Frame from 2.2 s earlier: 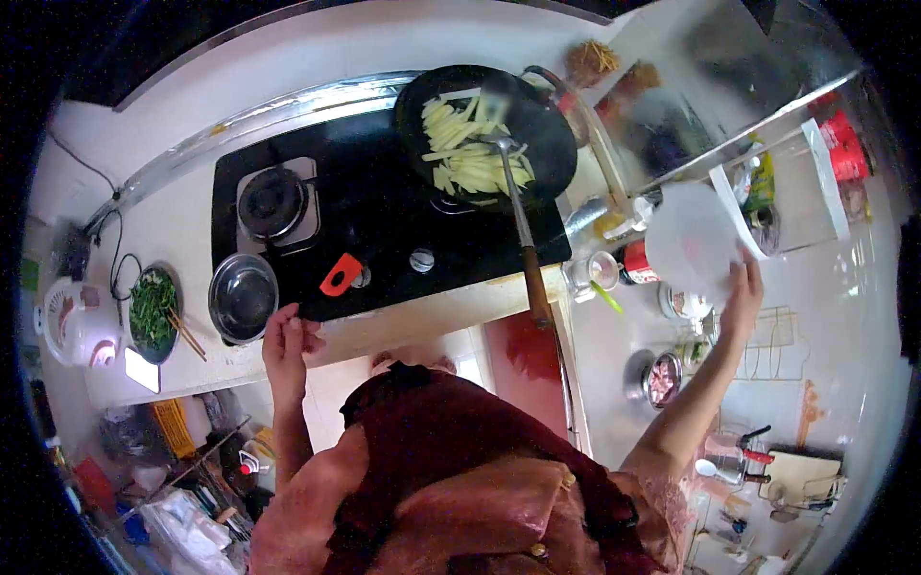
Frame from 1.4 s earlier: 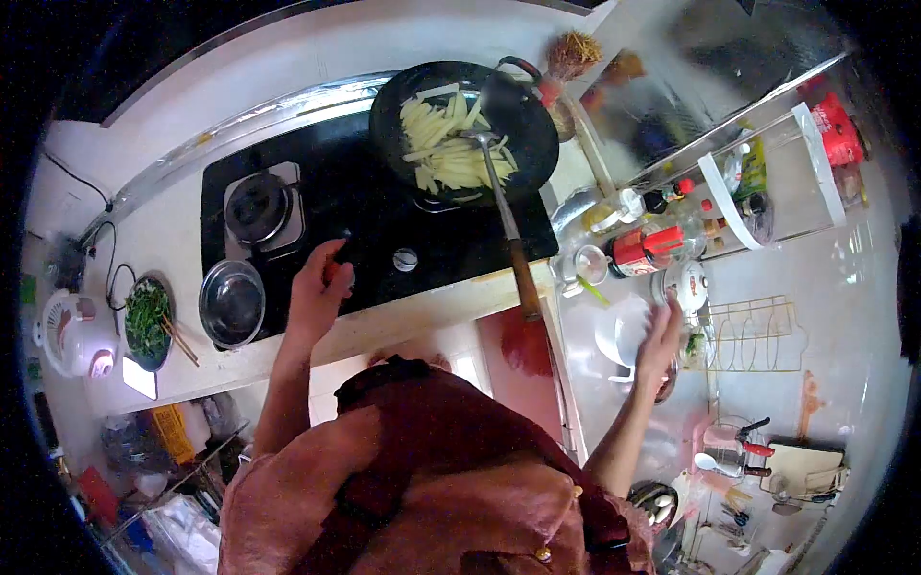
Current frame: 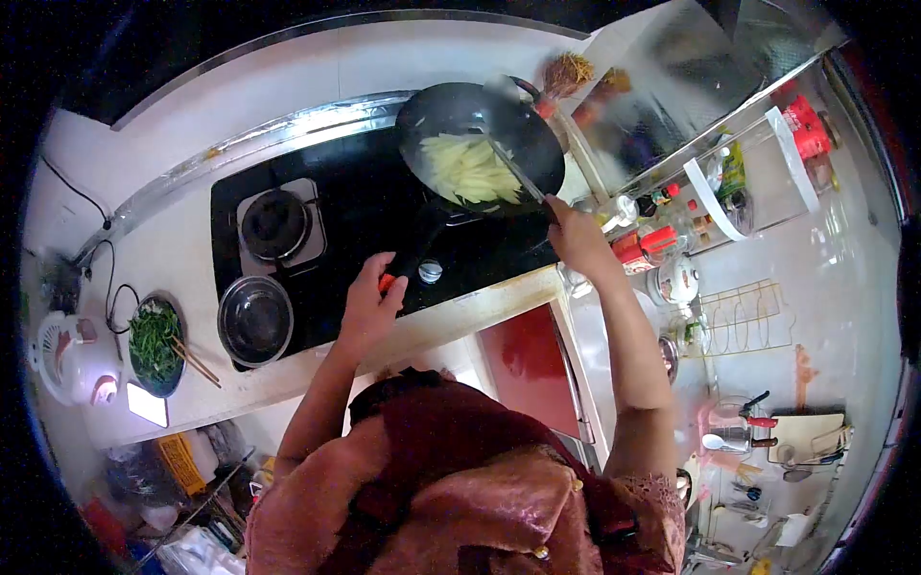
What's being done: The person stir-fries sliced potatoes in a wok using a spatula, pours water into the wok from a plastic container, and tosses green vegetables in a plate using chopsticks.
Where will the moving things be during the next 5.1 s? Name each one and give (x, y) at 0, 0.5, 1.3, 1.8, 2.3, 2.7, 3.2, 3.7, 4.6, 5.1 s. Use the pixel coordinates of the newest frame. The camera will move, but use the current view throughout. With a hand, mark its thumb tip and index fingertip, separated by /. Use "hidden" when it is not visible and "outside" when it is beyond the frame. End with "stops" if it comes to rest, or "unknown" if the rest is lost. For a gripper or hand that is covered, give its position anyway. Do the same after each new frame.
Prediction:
metal spatula with wooden handle: (522, 178) (560, 200) (540, 189) (568, 227) (590, 207) (575, 206) (542, 182) (569, 204) (558, 188) (563, 190)
sliced potato strips: (468, 168) (475, 172) (487, 170) (494, 162) (489, 165) (492, 164) (492, 167) (489, 162) (485, 168) (485, 169)
right hand: (556, 226)/(550, 198) (629, 264)/(612, 227) (604, 239)/(587, 216) (637, 278)/(623, 249) (657, 253)/(642, 225) (648, 247)/(634, 223) (613, 227)/(597, 205) (640, 263)/(627, 236) (614, 247)/(604, 218) (623, 252)/(613, 221)

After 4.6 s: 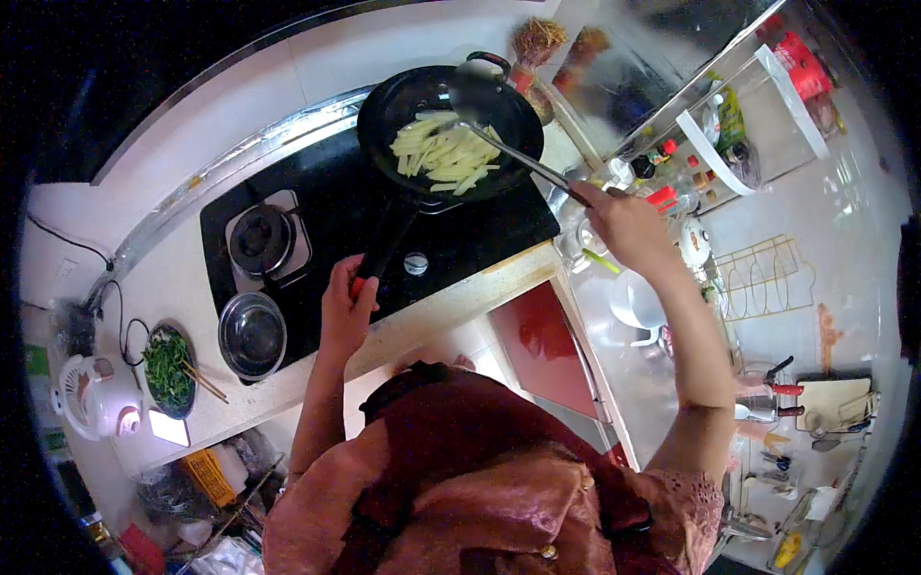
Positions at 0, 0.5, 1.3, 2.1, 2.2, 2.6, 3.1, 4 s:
metal spatula with wooden handle: (527, 160) (532, 161) (506, 162) (544, 175) (548, 183) (562, 204) (556, 194) (557, 171)
right hand: (596, 217)/(580, 186) (606, 221)/(590, 188) (577, 216)/(561, 186) (609, 233)/(599, 205) (616, 248)/(606, 218) (634, 273)/(623, 240) (623, 253)/(613, 224) (621, 229)/(610, 200)

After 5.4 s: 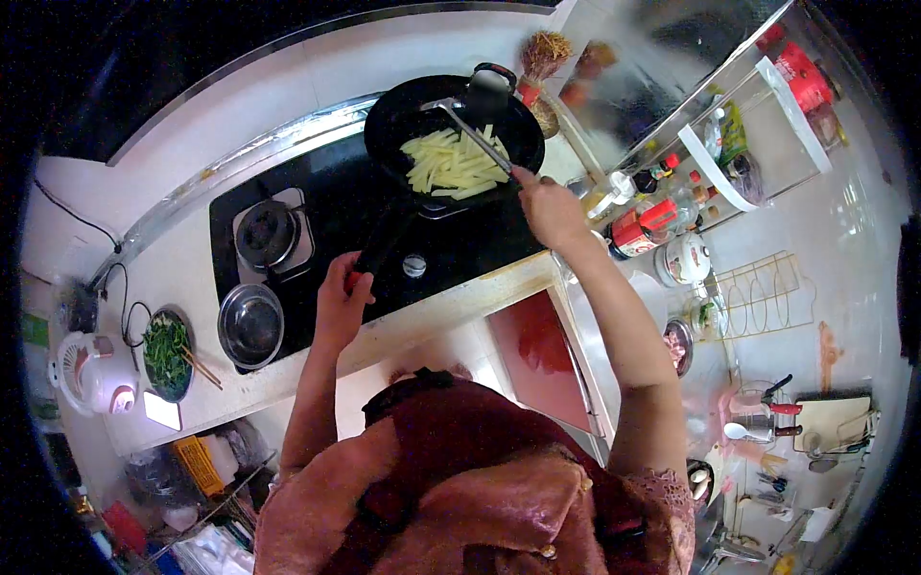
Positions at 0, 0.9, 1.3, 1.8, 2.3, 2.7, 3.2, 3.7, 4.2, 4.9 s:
metal spatula with wooden handle: (484, 145) (559, 198) (558, 204) (520, 187) (505, 152) (509, 150) (531, 162) (556, 196) (544, 198) (551, 189)
right hand: (526, 193)/(520, 167) (643, 248)/(629, 222) (657, 244)/(636, 218) (617, 210)/(599, 195) (583, 199)/(568, 174) (585, 193)/(568, 169) (590, 206)/(581, 184) (627, 260)/(621, 235) (613, 258)/(604, 232) (612, 244)/(606, 218)

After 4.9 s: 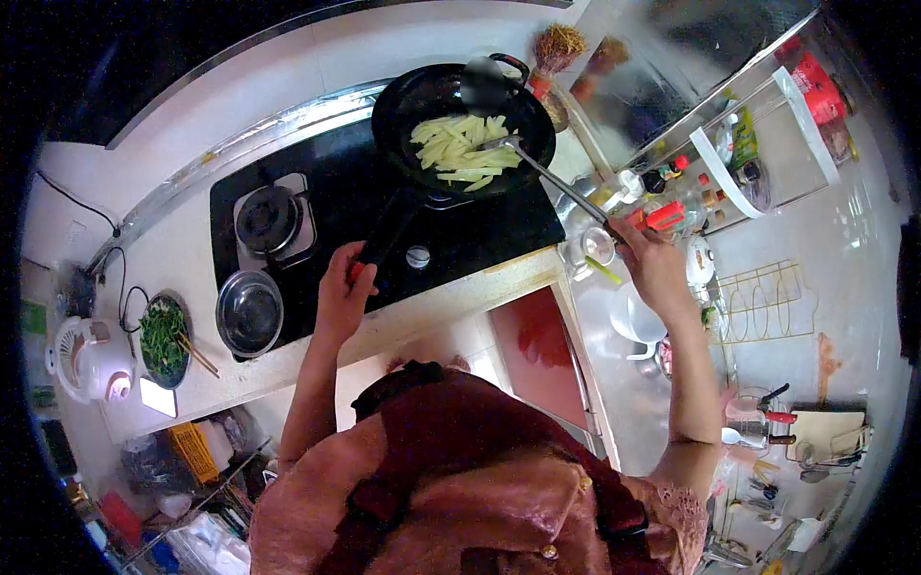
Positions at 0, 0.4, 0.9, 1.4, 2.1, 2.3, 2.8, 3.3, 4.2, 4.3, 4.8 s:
metal spatula with wooden handle: (563, 185) (542, 158) (536, 173) (517, 156) (534, 175) (541, 162) (553, 192) (507, 162) (514, 169) stops
left hand: (371, 268)/(362, 246) (372, 269)/(363, 245) (370, 268)/(362, 244) (371, 270)/(362, 247) (370, 268)/(362, 246) (369, 269)/(361, 247) (366, 269)/(359, 247) (310, 320)/(269, 306) (185, 505)/(176, 504) (172, 511)/(166, 510) (143, 478)/(139, 477)
right hand: (622, 245)/(617, 219) (599, 218)/(595, 194) (595, 236)/(590, 208) (569, 213)/(566, 188) (595, 242)/(589, 219) (596, 228)/(592, 204) (619, 259)/(613, 233) (553, 221)/(539, 196) (218, 473)/(215, 468) (201, 461)/(199, 454) (170, 404)/(166, 392)

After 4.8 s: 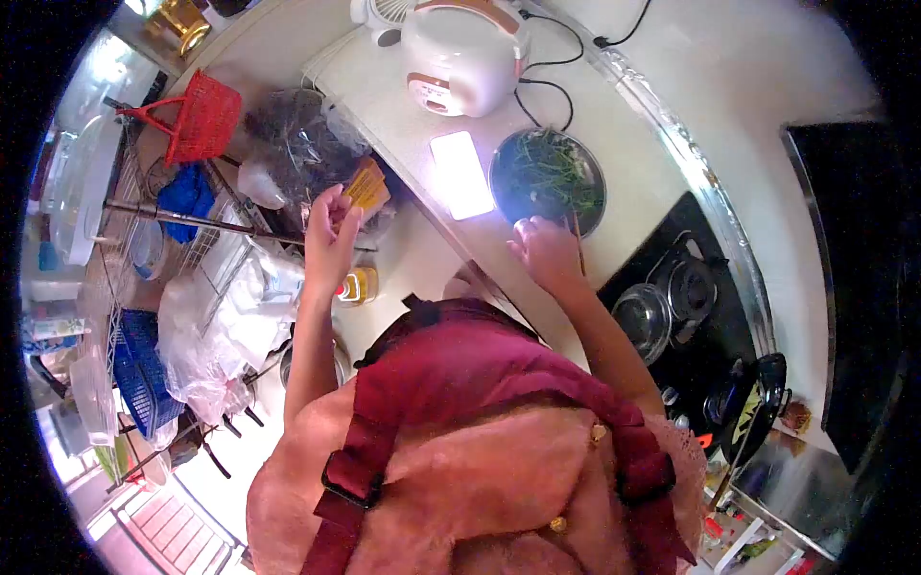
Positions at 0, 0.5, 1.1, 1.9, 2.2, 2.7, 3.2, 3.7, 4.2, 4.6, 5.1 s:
smartphone with red case: (462, 174) (461, 173) (462, 186) (443, 196) (446, 197) (444, 195) (438, 187) (415, 144) (411, 129) stops
small white rice cooker: (463, 55) (463, 55) (463, 55) (463, 55) (463, 55) (469, 43) (557, 37) outside stops
white cartoon desk fan: (383, 11) (383, 11) (383, 11) (383, 11) (383, 11) (383, 11) (383, 11) (383, 11) (383, 11) (417, 2) (442, 19)
white fan plug with cord: hidden hidden hidden hidden hidden hidden hidden hidden (499, 22) outside outside
left hand: (357, 210)/(342, 189) (430, 137)/(424, 115) (485, 183)/(495, 152) (429, 192)/(450, 148) (429, 189)/(444, 148) (423, 187)/(435, 145) (400, 175)/(433, 135) (404, 121)/(416, 127) (398, 103)/(380, 93) outside outside
right hand: (513, 243)/(525, 231) (464, 240)/(467, 222) (466, 232)/(471, 216) (544, 144)/(543, 135) (571, 55)/(571, 51) (467, 12)/outside (574, 17)/(592, 7) (479, 11)/(481, 13) (495, 13)/(505, 11) outside outside

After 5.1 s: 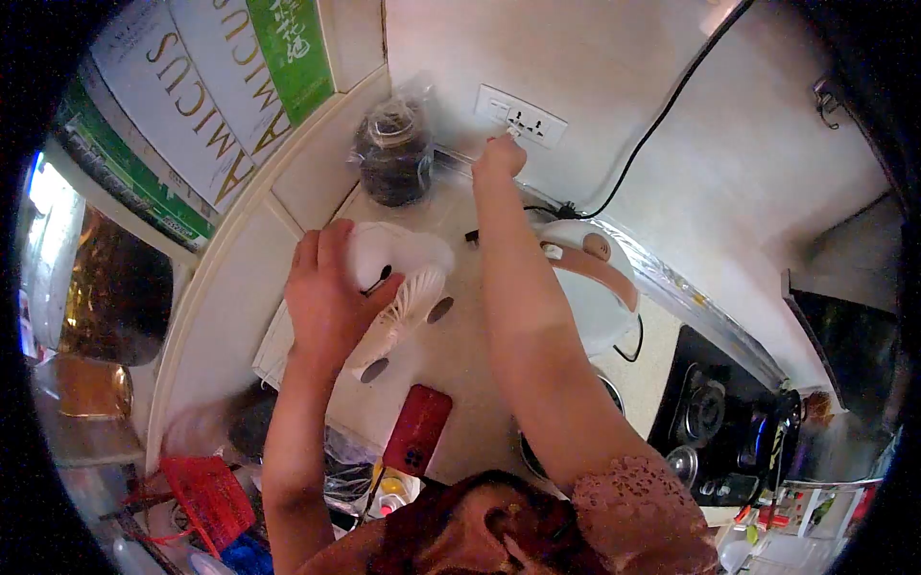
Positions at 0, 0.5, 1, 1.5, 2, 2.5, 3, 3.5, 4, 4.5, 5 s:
white cartoon desk fan: (393, 292) (399, 288) (400, 286) (400, 285) (401, 285) (413, 338) (425, 359) (402, 345) stops
white fan plug with cord: (508, 135) (508, 128) (510, 132) (509, 125) (510, 123) (519, 129) (531, 136) stops
metal plate of green vegetables: (534, 448) (534, 448) (534, 448) (534, 448) (534, 448) (534, 448) (534, 448) (593, 444) (638, 405) (654, 350) (661, 357)
pair of wooden chopsticks: (614, 471) (614, 471) (614, 471) (614, 471) (614, 471) (614, 471) (614, 471) (613, 471) (672, 409) (666, 374) (674, 384)
left hand: (389, 278)/(349, 225) (396, 283)/(356, 230) (396, 281)/(356, 224) (396, 285)/(357, 226) (399, 286)/(363, 228) (412, 329)/(389, 271) (424, 340)/(402, 285) (546, 472)/(543, 462) (612, 433)/(607, 420) (619, 365)/(627, 365) (631, 392)/(625, 394)
right hand: (505, 133)/(498, 136) (492, 139)/(498, 143) (502, 134)/(498, 139) (495, 143)/(501, 143) (495, 137)/(503, 141) (620, 187)/(619, 164) (633, 528)/(629, 525) (593, 503)/(582, 495) (604, 552)/(602, 543) (684, 571)/(683, 566) (774, 523)/(777, 517)

